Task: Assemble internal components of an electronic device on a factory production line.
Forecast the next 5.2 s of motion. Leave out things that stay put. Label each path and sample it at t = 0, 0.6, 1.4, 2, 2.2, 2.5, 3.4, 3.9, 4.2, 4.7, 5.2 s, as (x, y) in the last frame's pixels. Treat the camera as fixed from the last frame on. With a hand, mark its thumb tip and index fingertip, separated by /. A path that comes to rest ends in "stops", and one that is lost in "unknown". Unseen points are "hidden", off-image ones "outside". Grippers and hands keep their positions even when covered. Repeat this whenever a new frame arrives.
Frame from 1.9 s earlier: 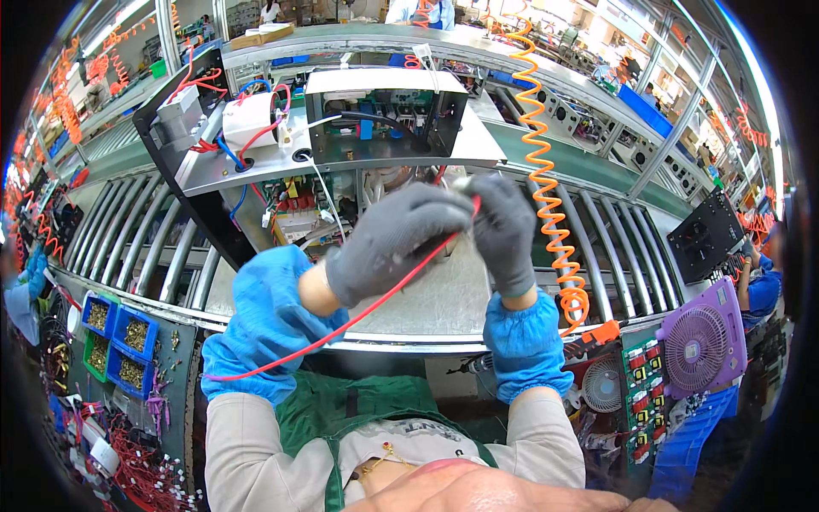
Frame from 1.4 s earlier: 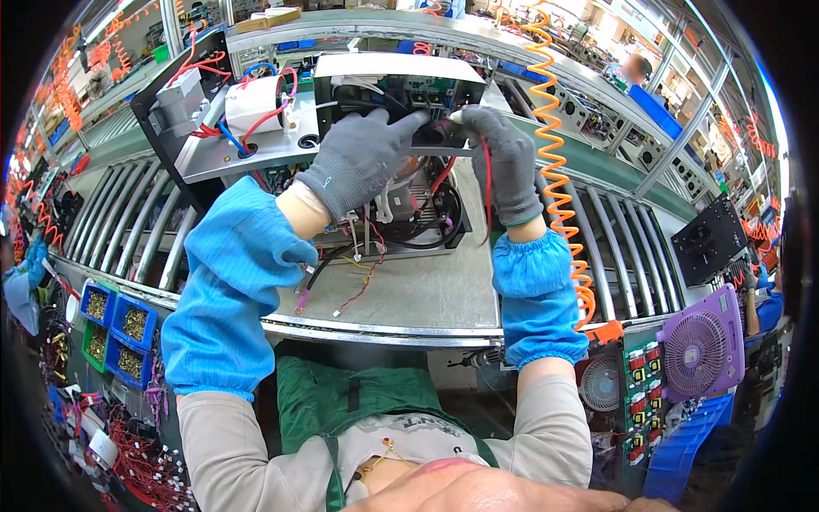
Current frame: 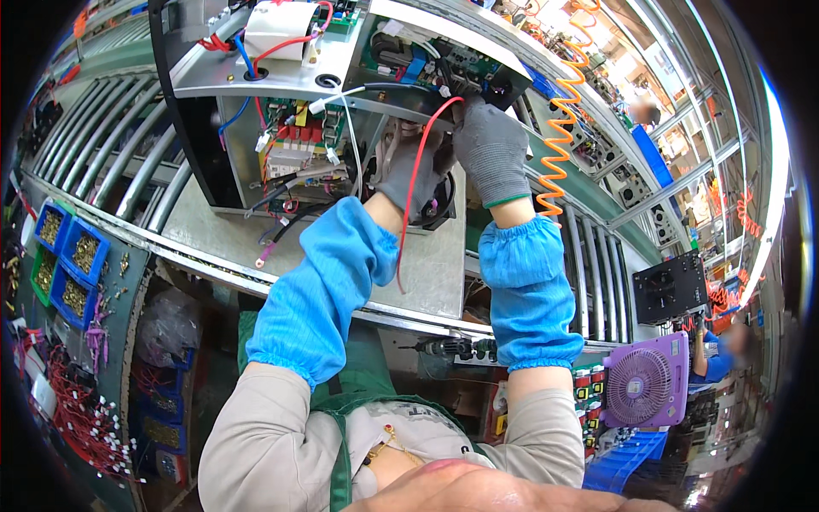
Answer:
red wire with purple ring terminal: (415, 173) (391, 89) stops
left hand: (436, 137)/(439, 140) (418, 202)/(422, 215) (332, 208)/(341, 180) (340, 194)/(337, 177) (343, 192)/(344, 175) (328, 195)/(326, 186) (317, 192)/(324, 190) (332, 190)/(333, 192) (323, 189)/(332, 186) (328, 183)/(342, 179) (326, 180)/(334, 177)
right hand: (454, 110)/(468, 116) (426, 180)/(425, 184) (400, 163)/(404, 165) (373, 179)/(376, 174) (376, 181)/(380, 180) (388, 180)/(388, 176) (378, 180)/(382, 178) (381, 175)/(382, 174) (403, 167)/(407, 167) (385, 178)/(389, 177) (407, 170)/(413, 167)

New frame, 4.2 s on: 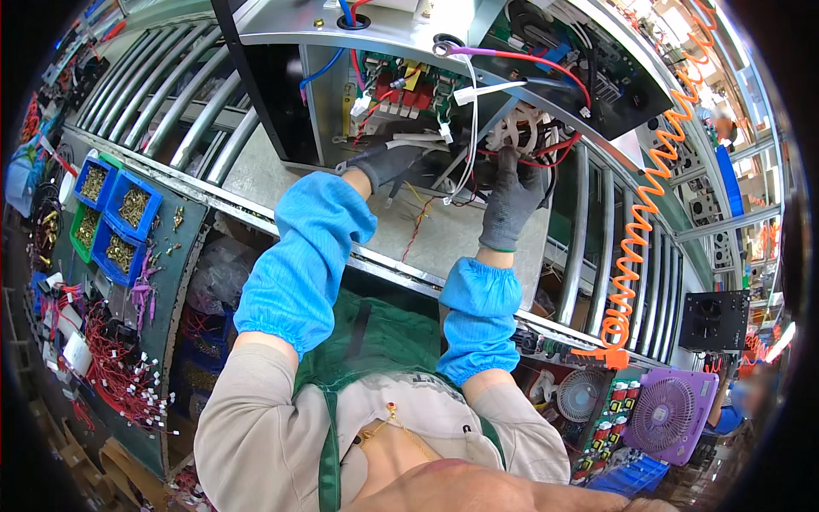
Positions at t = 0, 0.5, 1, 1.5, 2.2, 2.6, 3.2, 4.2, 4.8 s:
left hand: (406, 152)/(415, 149) (414, 147)/(429, 144) (415, 146)/(424, 142) (391, 155)/(387, 152) (339, 152)/(333, 144) (352, 170)/(350, 155) (371, 178)/(381, 161) (399, 167)/(399, 149) (350, 175)/(338, 146)
right hand: (506, 147)/(508, 146) (483, 154)/(486, 152) (508, 149)/(513, 146) (534, 140)/(538, 133) (494, 152)/(496, 150) (405, 179)/(400, 171) (391, 164)/(387, 145) (389, 149)/(396, 142) (379, 159)/(373, 144)

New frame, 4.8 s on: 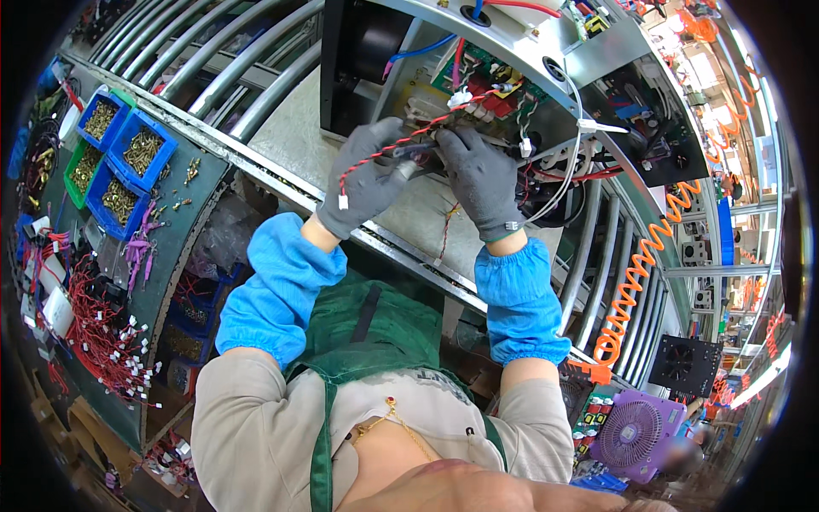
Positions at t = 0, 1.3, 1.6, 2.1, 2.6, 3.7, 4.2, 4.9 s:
stool with red patterned cushion: hidden hidden hidden hidden hidden (321, 382) (320, 337) (278, 382)
left hand: (408, 160)/(404, 128) (393, 142)/(395, 128) (422, 137)/(422, 118) (422, 141)/(412, 106) (378, 149)/(386, 143) (310, 431)/(297, 425) (296, 316)/(297, 315) (332, 338)/(331, 338)
right hand: (443, 151)/(441, 136) (439, 141)/(439, 139) (437, 133)/(438, 124) (439, 136)/(451, 128) (451, 160)/(456, 132) (457, 275)/(459, 243) unknown

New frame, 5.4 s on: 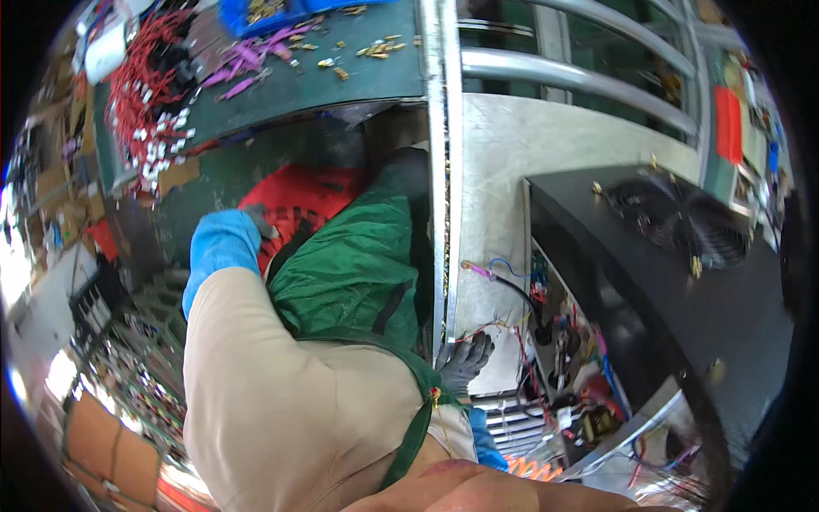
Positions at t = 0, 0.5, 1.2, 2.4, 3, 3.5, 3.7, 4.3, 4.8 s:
stool with red patterned cushion: (297, 205) (252, 219) (252, 219) (252, 219) (252, 219) (252, 219) (252, 219) (252, 219) hidden
silver pneumatic screwdriver: hidden hidden (418, 418) (418, 418) (418, 418) (418, 418) (418, 418) (414, 402) (427, 381)
left hand: (269, 227)/(269, 221) (273, 172)/(281, 165) (599, 195)/(614, 170) (338, 233)/(345, 221) outside outside outside outside (448, 278)/(455, 277)
right hand: (448, 344)/(470, 335) (452, 341)/(470, 334) (454, 337)/(474, 340) (457, 341)/(474, 343) (458, 341)/(479, 345) (466, 341)/(482, 346) (463, 351)/(483, 357) (413, 410)/(429, 411) (406, 373)/(424, 380)

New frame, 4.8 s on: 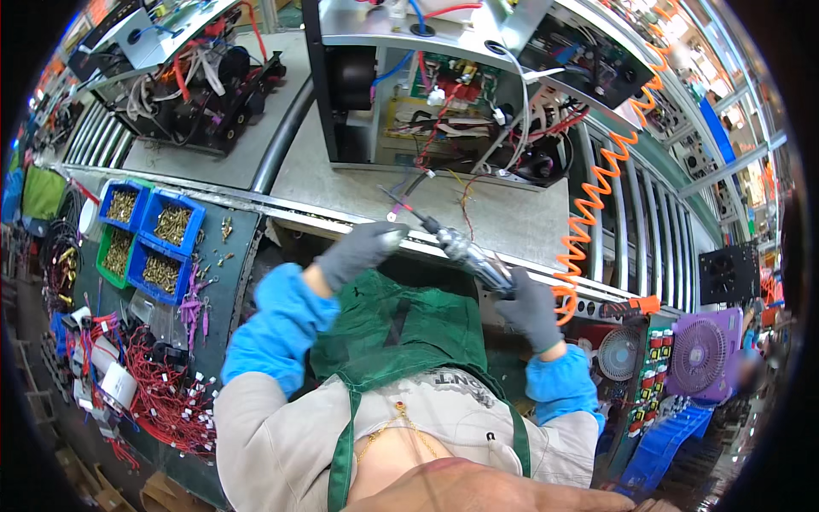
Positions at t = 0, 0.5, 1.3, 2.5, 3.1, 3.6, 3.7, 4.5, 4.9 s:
silver pneumatic screwdriver: (471, 257) (479, 275) (495, 276) (530, 205) (521, 197) (519, 201) (519, 199) (504, 256) (500, 253)
left hand: (391, 233)/(398, 231) (443, 204)/(447, 212) (434, 174)/(442, 179) (443, 100)/(449, 119) (433, 98)/(439, 110) (432, 99)/(438, 112) (438, 106)/(441, 113) (434, 131)/(439, 142) (432, 130)/(441, 134)
right hand: (497, 297)/(509, 280) (496, 309)/(460, 279) (506, 313)/(492, 262) (517, 227)/(514, 180) (504, 213)/(507, 167) (524, 194)/(492, 173) (524, 194)/(497, 164) (510, 277)/(500, 223) (499, 278)/(492, 221)

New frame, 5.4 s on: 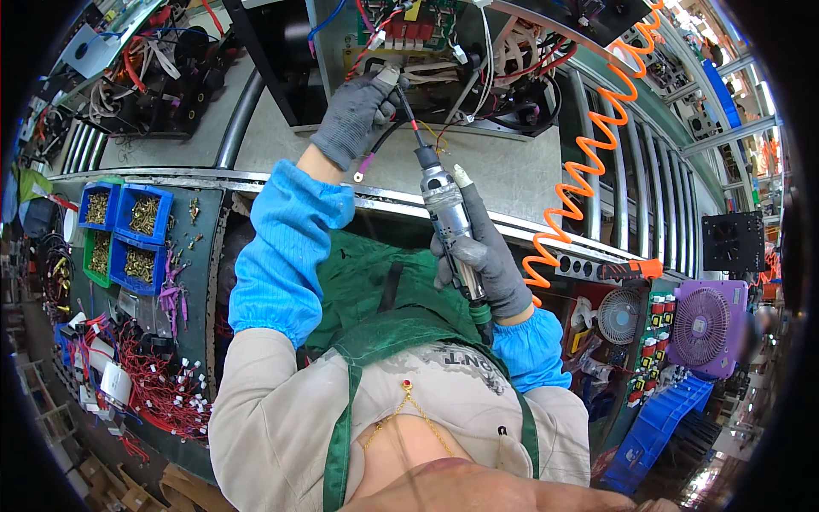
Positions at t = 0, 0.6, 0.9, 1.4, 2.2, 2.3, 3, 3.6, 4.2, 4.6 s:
silver pneumatic screwdriver: (447, 215) (461, 169) (466, 164) (468, 156) (453, 158) (457, 158) (443, 219) (454, 219) (471, 210) (467, 193)
left hand: (388, 70)/(402, 83) (382, 56)/(391, 63) (370, 48)/(379, 49) (374, 51)/(377, 51) (378, 81)/(384, 68) (381, 67)/(385, 57) (383, 84)/(387, 95) (401, 74)/(414, 87) (405, 61)/(417, 75) (431, 51)/(445, 69)
right hand: (460, 244)/(461, 174) (471, 191)/(476, 132) (478, 182)/(486, 132) (473, 165)/(487, 117) (477, 156)/(470, 120) (480, 153)/(469, 120) (465, 243)/(460, 177) (466, 241)/(470, 175) (500, 234)/(487, 173) (476, 217)/(483, 158)

